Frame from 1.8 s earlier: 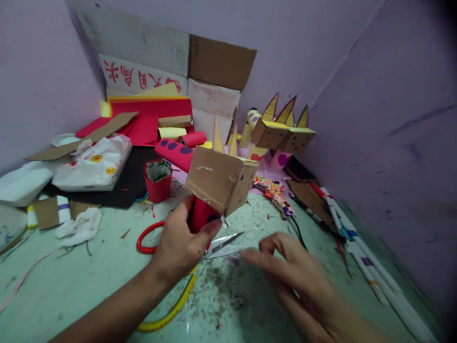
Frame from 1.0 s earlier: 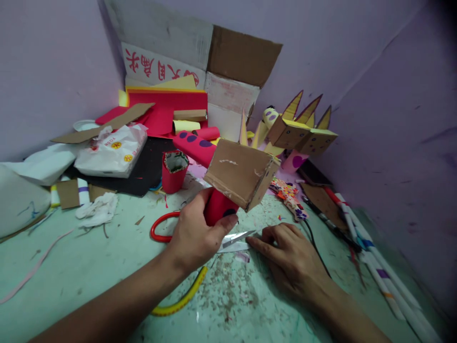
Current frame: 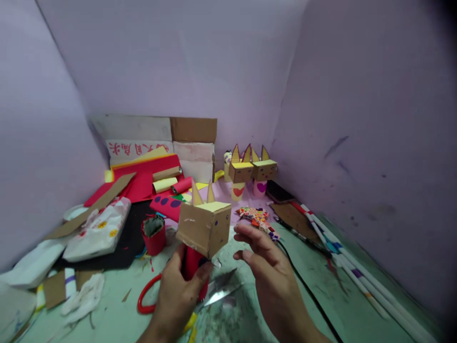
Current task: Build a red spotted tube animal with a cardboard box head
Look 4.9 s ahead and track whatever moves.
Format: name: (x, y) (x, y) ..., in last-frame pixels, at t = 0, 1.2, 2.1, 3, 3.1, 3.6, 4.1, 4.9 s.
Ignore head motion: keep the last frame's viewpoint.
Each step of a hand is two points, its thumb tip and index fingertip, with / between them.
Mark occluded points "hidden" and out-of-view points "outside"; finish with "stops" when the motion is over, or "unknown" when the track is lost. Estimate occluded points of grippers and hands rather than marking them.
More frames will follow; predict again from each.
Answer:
left hand: (210, 258)/(198, 241) (209, 254)/(201, 241) (210, 255)/(202, 239) (204, 257)/(206, 243) (205, 258)/(207, 243) (207, 265)/(209, 245) (209, 265)/(209, 239) (209, 263)/(210, 241)
right hand: (245, 252)/(237, 230) (224, 245)/(213, 216) (229, 246)/(222, 222) (233, 233)/(225, 238) (236, 234)/(223, 233) (201, 256)/(202, 233) (196, 253)/(198, 221) (198, 251)/(198, 221)

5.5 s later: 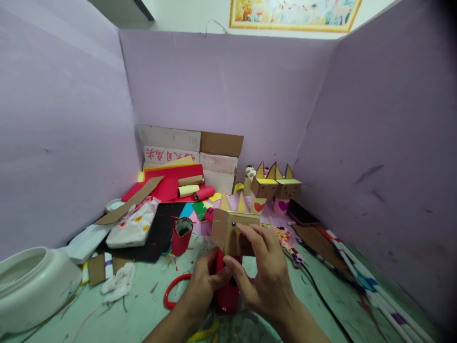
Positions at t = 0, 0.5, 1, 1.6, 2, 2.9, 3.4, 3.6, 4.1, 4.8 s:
red spotted tube animal with cardboard box head: (229, 235) (229, 236) (229, 236) (229, 235) (231, 235) (227, 236) (233, 239) (237, 244) (245, 242) (237, 249)
left hand: (235, 267)/(235, 247) (235, 268)/(237, 252) (235, 268)/(236, 253) (236, 269)/(237, 251) (235, 266)/(236, 251) (236, 267)/(235, 259) (234, 268)/(234, 252) (237, 271)/(237, 252) (217, 248)/(207, 215) (227, 249)/(218, 213)
right hand: (232, 254)/(238, 226) (233, 252)/(234, 226) (233, 251)/(234, 228) (233, 252)/(235, 229) (244, 248)/(245, 226) (241, 244)/(232, 227) (261, 242)/(257, 224) (259, 254)/(245, 225) (263, 255)/(250, 222) (256, 268)/(249, 227)

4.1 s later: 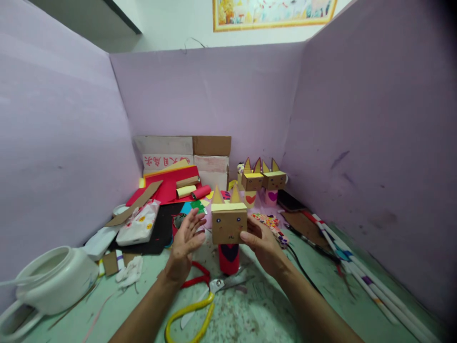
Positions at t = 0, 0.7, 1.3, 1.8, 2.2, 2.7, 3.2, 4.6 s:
red spotted tube animal with cardboard box head: (229, 227) (222, 233) (239, 219) (239, 218) (226, 230) (233, 226) (242, 211) (235, 214)
left hand: (206, 233)/(199, 210) (212, 232)/(206, 206) (206, 267)/(211, 261) (206, 257)/(210, 254) (218, 228)/(203, 206) (222, 228)/(205, 198) (235, 249)/(234, 232) (234, 252)/(226, 232)
right hand: (242, 234)/(234, 211) (236, 245)/(233, 215) (253, 219)/(243, 214) (253, 220)/(242, 214) (244, 237)/(236, 214) (249, 234)/(239, 213) (260, 216)/(247, 211) (242, 233)/(250, 204)

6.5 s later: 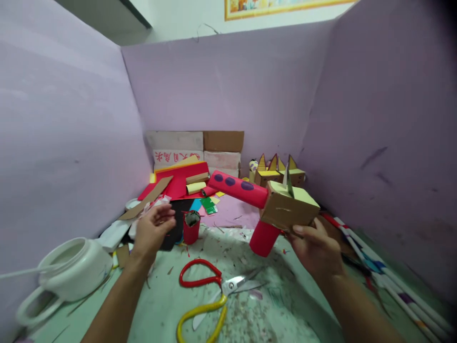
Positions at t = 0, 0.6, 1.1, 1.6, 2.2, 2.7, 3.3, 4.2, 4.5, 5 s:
red spotted tube animal with cardboard box head: (284, 210) (259, 207) (257, 214) (251, 219) (242, 217) stops
short red paper-covered tube: (191, 228) (194, 222) (199, 230) (201, 235) (192, 234) (191, 235) (192, 230) (190, 231) (190, 234) (187, 236)
left hand: (180, 218)/(174, 207) (201, 235)/(198, 217) (210, 241)/(206, 226) (212, 243)/(206, 227) (202, 246)/(199, 226) (201, 246)/(198, 228) (201, 240)/(197, 222) (199, 242)/(198, 223) (200, 237)/(198, 225) (197, 238)/(196, 225)
right hand: (296, 224)/(293, 197) (269, 221)/(266, 200) (269, 229)/(263, 205) (262, 237)/(257, 205) (248, 238)/(247, 206) (244, 237)/(248, 210) (247, 230)/(249, 211) (245, 233)/(250, 216) stops

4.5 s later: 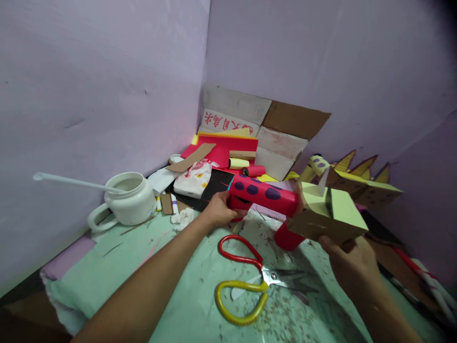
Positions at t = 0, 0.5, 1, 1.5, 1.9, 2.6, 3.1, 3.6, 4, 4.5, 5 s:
red spotted tube animal with cardboard box head: (318, 213) (320, 214) (321, 215) (320, 198) (292, 193) (280, 194) stops
short red paper-covered tube: (239, 208) (236, 208) (235, 209) (236, 205) (257, 217) (261, 217) (296, 255) (296, 254) (300, 251) (310, 260) (316, 275)
left hand: (248, 214)/(246, 201) (245, 215)/(243, 201) (243, 223)/(245, 197) (245, 212)/(243, 200) (252, 238)/(266, 209) (258, 237)/(271, 204) (275, 264)/(300, 240) (281, 265)/(297, 240) (287, 258)/(296, 233) (295, 277)/(303, 240) (320, 300)/(315, 265)
right hand: (315, 233)/(318, 217) (318, 232)/(320, 216) (322, 236)/(327, 213) (328, 206)/(321, 203) (302, 198)/(300, 199) (296, 219)/(306, 195) (294, 271)/(303, 242) (305, 257)/(310, 251) (309, 253)/(312, 234) (297, 267)/(316, 230) (300, 302)/(313, 228)

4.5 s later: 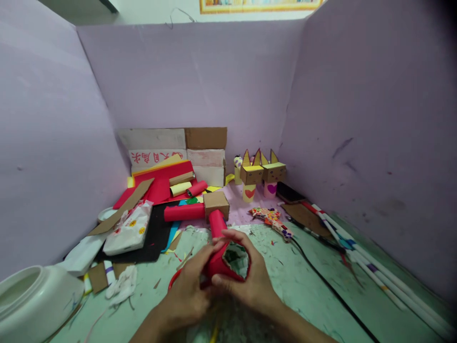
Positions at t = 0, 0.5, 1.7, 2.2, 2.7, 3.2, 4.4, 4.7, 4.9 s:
short red paper-covered tube: (228, 263) (226, 279) (210, 249) (208, 249) (214, 252) (216, 255) (217, 256) (216, 255) (216, 251)
colorful patterned hot glue gun: hidden hidden (269, 216) (306, 202) (271, 238) (258, 251) (258, 253) (267, 236) (261, 231)
left hand: (226, 286)/(227, 245) (235, 299)/(234, 265) (217, 265)/(209, 243) (214, 265)/(207, 239) (210, 266)/(211, 240) (207, 271)/(215, 243) (208, 271)/(216, 242) (220, 273)/(214, 241) (221, 268)/(211, 239)
right hand: (212, 280)/(222, 236) (204, 320)/(213, 238) (272, 226)/(281, 232) (289, 224)/(282, 218) (265, 264)/(260, 266) (260, 275)/(249, 271) (261, 276)/(256, 279) (266, 254)/(248, 253) (258, 245)/(247, 237)

